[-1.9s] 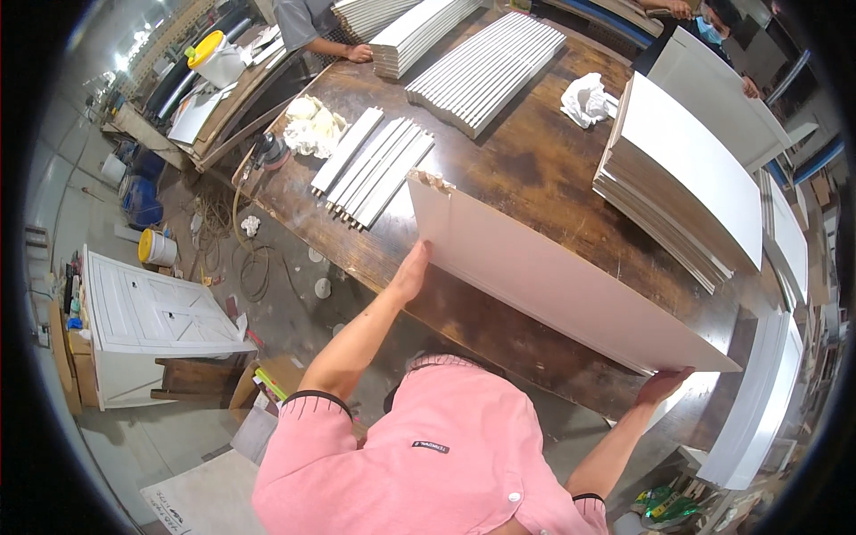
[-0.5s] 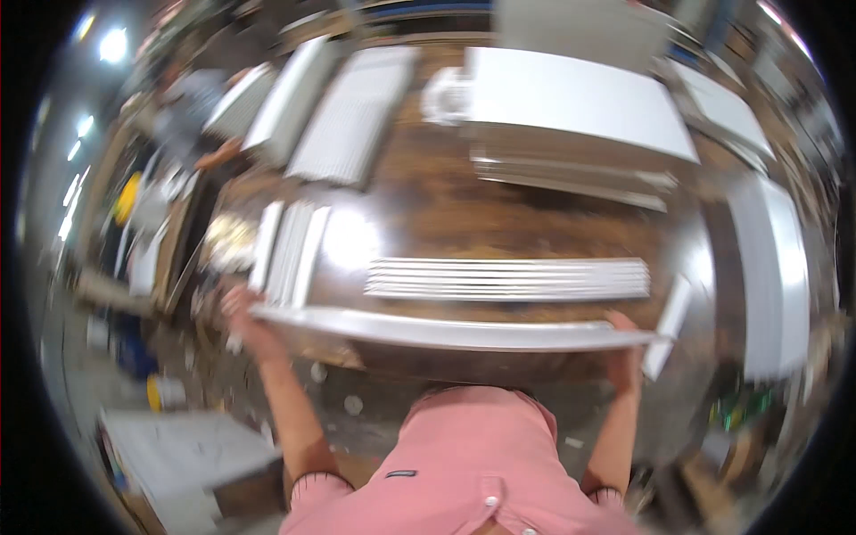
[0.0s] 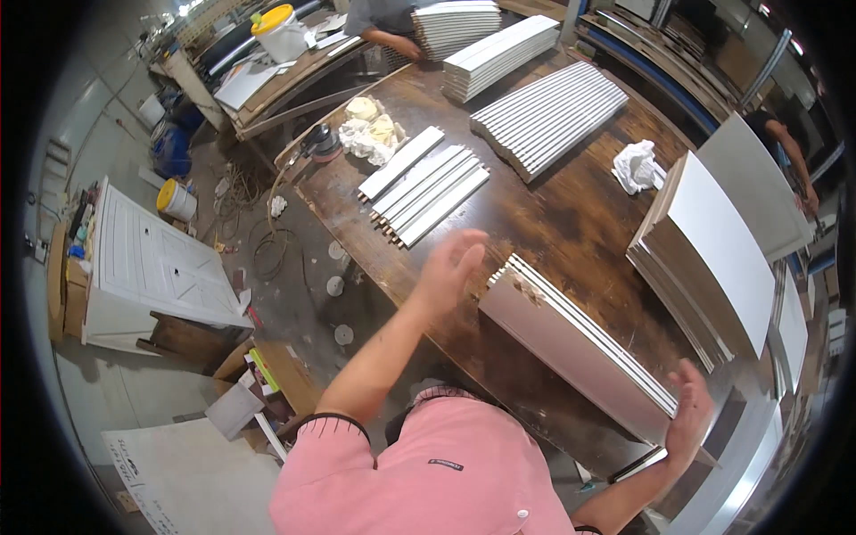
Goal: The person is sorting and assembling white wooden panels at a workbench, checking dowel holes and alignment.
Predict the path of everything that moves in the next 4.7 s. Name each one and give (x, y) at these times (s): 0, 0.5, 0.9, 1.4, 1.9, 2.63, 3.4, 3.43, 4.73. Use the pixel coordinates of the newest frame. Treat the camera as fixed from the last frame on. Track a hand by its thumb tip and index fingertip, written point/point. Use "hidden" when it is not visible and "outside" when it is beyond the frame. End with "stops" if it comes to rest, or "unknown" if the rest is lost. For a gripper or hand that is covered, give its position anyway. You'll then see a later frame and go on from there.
large white flat panel: (582, 358) (582, 358) (582, 358) (582, 358) (559, 334) (566, 357) stops
short white rail with dowels: (506, 297) (506, 297) (506, 297) (506, 297) (512, 269) (586, 317) (588, 315) stops
short white rail with dowels: (435, 195) (433, 190) (514, 128) (682, 372) (730, 508) (702, 444) (700, 446) (700, 446) (672, 429)
long white grooved strip: (559, 374) (559, 374) (559, 374) (574, 382) (587, 388) (606, 404) (607, 404) (607, 404) (579, 387)
left hand: (476, 251)/(484, 237) (401, 210)/(394, 207) (419, 189)/(432, 187) (684, 358)/(674, 343) (634, 389)/(636, 364) (680, 418)/(680, 402) stops
right hand: (689, 381)/(686, 364) (680, 377)/(697, 359) (676, 379)/(722, 355) (664, 376)/(701, 356) unknown

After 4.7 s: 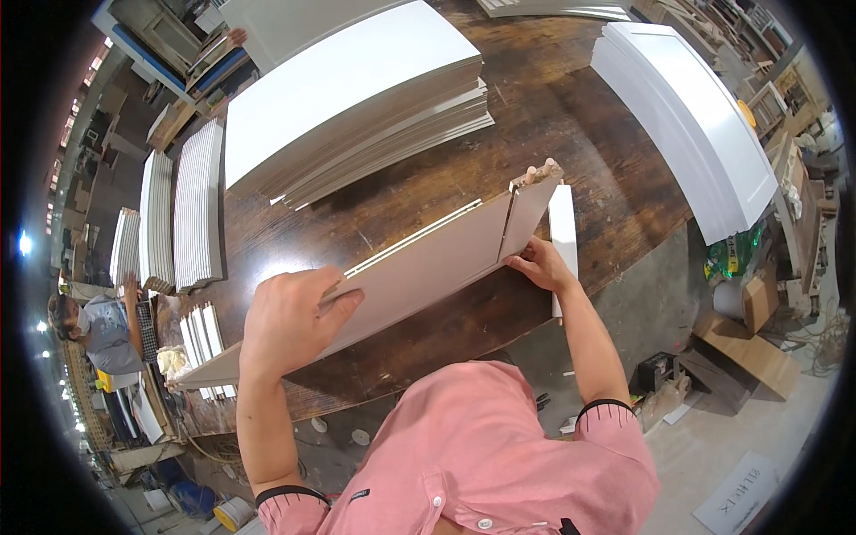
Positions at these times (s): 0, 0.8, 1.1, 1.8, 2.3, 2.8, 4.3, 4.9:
large white flat panel: (401, 284) (401, 277) (388, 275) (369, 257) (392, 263) (382, 255) (436, 213) (418, 228)
short white rail with dowels: (194, 377) (194, 380) (189, 376) (191, 360) (185, 371) (213, 390) (281, 315) (281, 319)
short white rail with dowels: (528, 214) (527, 210) (519, 202) (500, 194) (516, 190) (558, 177) (460, 244) (353, 316)
long white grooved strip: (401, 314) (401, 314) (395, 318) (388, 322) (387, 319) (378, 330) (342, 363) (325, 361)
left hand: (358, 297)/(328, 297) (359, 295)/(329, 293) (353, 284)/(329, 274) (346, 258)/(321, 250) (349, 264)/(327, 248) (365, 279)/(347, 264) (284, 370)/(279, 362) (284, 369)/(280, 361)
right hand: (509, 258)/(506, 240) (507, 258)/(509, 234) (506, 255)/(509, 233) (497, 257)/(510, 228) (497, 255)/(507, 230) (531, 230)/(539, 205) (389, 246)/(404, 223) (304, 313)/(301, 290)

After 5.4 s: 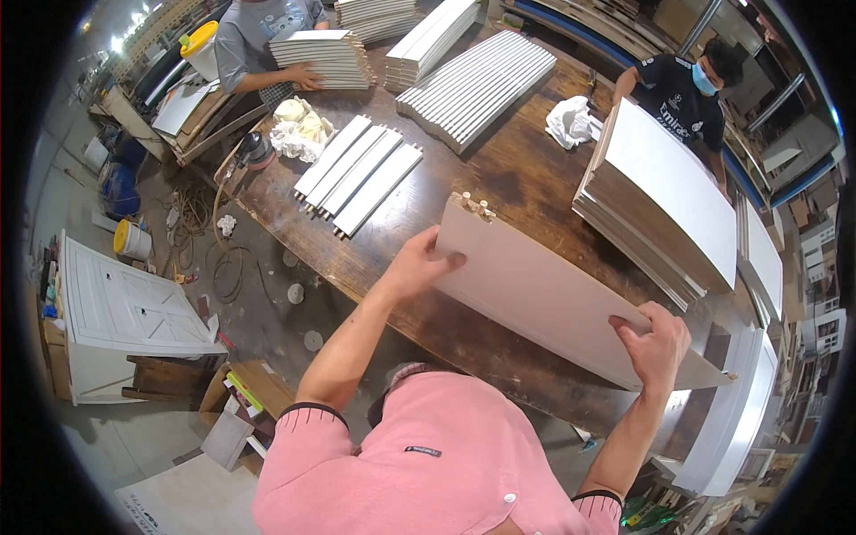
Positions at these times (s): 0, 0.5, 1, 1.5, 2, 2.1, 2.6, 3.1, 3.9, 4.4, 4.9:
large white flat panel: (555, 301) (553, 305) (544, 308) (537, 305) (570, 307) (576, 299) (648, 339) (676, 345) (758, 375) (716, 285) (662, 310)
short white rail with dowels: (457, 238) (454, 239) (444, 245) (443, 242) (442, 244) (423, 237) (392, 217) (383, 205) (412, 238) (422, 257) (431, 261)
short white rail with dowels: (704, 376) (703, 375) (704, 374) (706, 374) (728, 388) (710, 380) (669, 361) (658, 344) (680, 366) (697, 384) (711, 400)
long white grooved strip: (522, 332) (523, 332) (520, 332) (517, 327) (556, 349) (557, 346) (527, 333) (508, 315) (544, 346) (554, 347) (561, 356)
left hand: (463, 257)/(460, 236) (459, 241)/(463, 226) (449, 245)/(451, 237) (452, 236)/(448, 233) (446, 245)/(439, 241) (426, 234)/(426, 236) (389, 182)/(410, 172) (381, 170)/(399, 156) (385, 178)/(389, 172) (383, 208)/(403, 211) (400, 227)/(416, 225)
right hand: (617, 321)/(639, 316) (612, 327)/(639, 326) (609, 334)/(637, 332) (606, 333)/(634, 334) (639, 343)/(670, 342) (647, 332)/(680, 328) (644, 332)/(661, 320) (681, 341)/(698, 329) (763, 461)/(767, 450) (739, 324)/(739, 318) (709, 359)/(705, 356)

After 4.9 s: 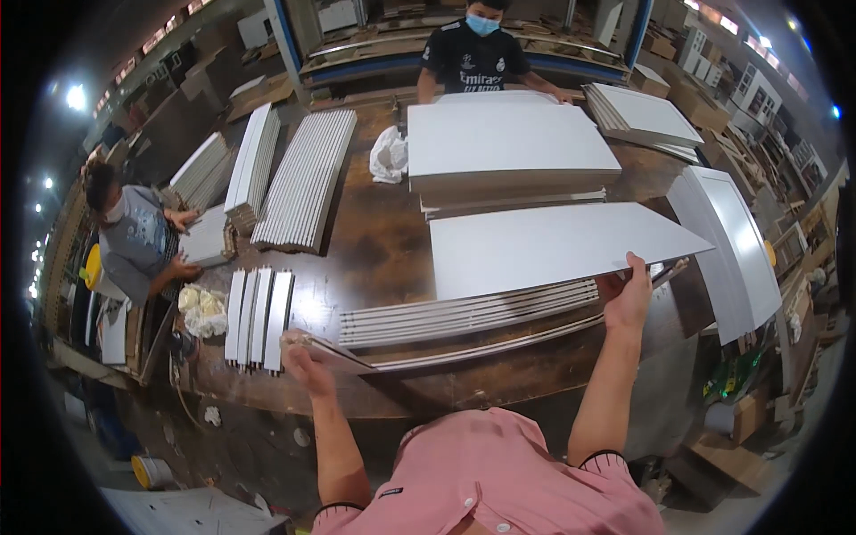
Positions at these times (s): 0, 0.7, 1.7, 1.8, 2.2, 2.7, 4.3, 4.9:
large white flat panel: (555, 245) (512, 214) (501, 195) stops
short white rail with dowels: (328, 353) (334, 354) (338, 350) (338, 352) (317, 356) (246, 338) (319, 367) (319, 367)
short white rail with dowels: (665, 276) (633, 292) (645, 278) (639, 277) (645, 284) (620, 272) (633, 280) (628, 258)
long white grooved strip: (488, 352) (471, 351) (486, 349) (487, 349) (488, 350) (462, 354) (454, 350) (454, 354)
left hand: (286, 345)/(302, 335) (315, 355)/(326, 342) (316, 352)/(331, 343) (318, 351)/(328, 343) (298, 363)/(324, 355) (205, 345)/(223, 325) (466, 349)/(465, 343) (486, 352)/(481, 345)
right hand: (629, 248)/(627, 246) (558, 197)/(569, 186) (432, 368)/(433, 356) (433, 370)/(434, 358) (429, 370)/(429, 358) (424, 368)/(420, 348) (633, 258)/(621, 256) (628, 247)/(620, 258)

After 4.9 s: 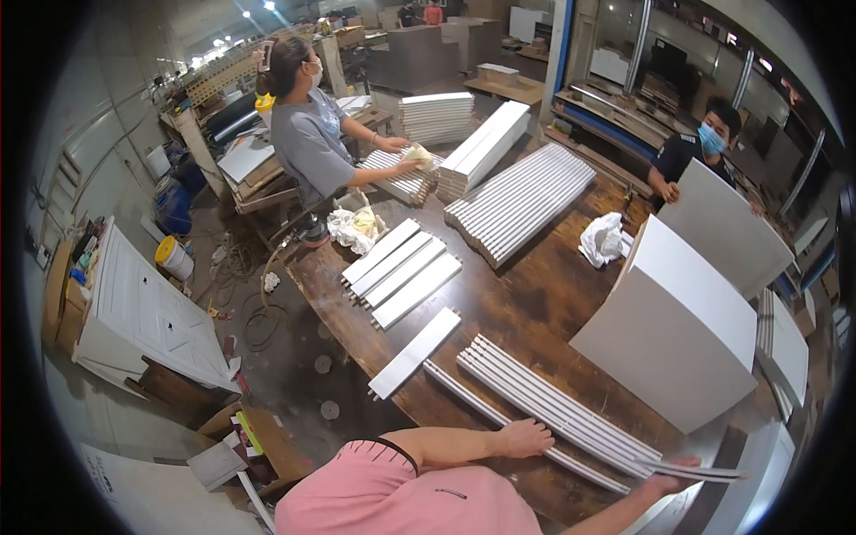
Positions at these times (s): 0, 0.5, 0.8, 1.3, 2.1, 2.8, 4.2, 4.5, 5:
short white rail with dowels: (689, 471) (643, 476) (605, 448) (552, 395) (489, 327) (492, 323) (476, 330) stops
long white grooved strip: (519, 432) (502, 417) (496, 414) (496, 414) (496, 414) (496, 414) (496, 414) (511, 426) (515, 453)
left hand: (540, 451)/(542, 444) (527, 443)/(532, 431) (527, 463)/(541, 435) (462, 403)/(466, 373) (465, 356)/(464, 351) (493, 370)/(495, 342) (426, 346)/(430, 338) (420, 351)/(424, 344) (464, 352)/(463, 312)
right hand: (697, 463)/(685, 466) (673, 468)/(653, 468) (641, 442)/(626, 428) (649, 393)/(624, 366) (562, 321)/(538, 314) (499, 331)/(501, 320) (492, 396)/(506, 386) (503, 430)/(511, 419) (490, 445)/(500, 434)

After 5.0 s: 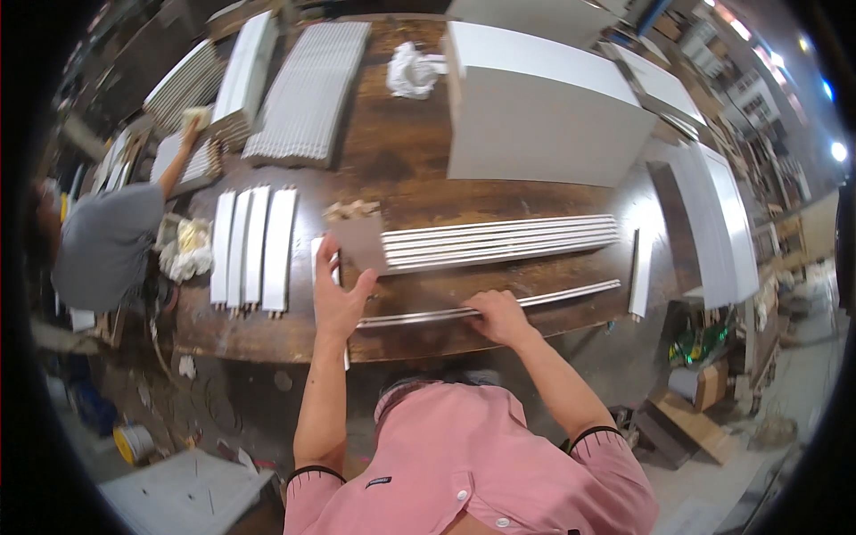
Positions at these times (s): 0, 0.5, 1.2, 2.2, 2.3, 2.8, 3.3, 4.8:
large white flat panel: (546, 130) (546, 130) (544, 148) (519, 225) (518, 223) (505, 237) (503, 229) (497, 236)
short white rail with dowels: (357, 241) (350, 253) (356, 258) (367, 245) (366, 245) (351, 252) (347, 259) (362, 257)
left hand: (369, 270)/(333, 237) (374, 260)/(343, 242) (382, 263)/(354, 250) (388, 269)/(363, 238) (389, 269)/(363, 240) (386, 271)/(362, 247) (381, 274)/(360, 253) (390, 273)/(374, 253)
right hand: (469, 320)/(466, 304) (567, 182)/(575, 162) (577, 140)/(590, 133) (594, 206)/(588, 173) (594, 208)/(588, 176) (570, 222)/(569, 195) (562, 214)/(564, 187) (568, 219)/(576, 199)

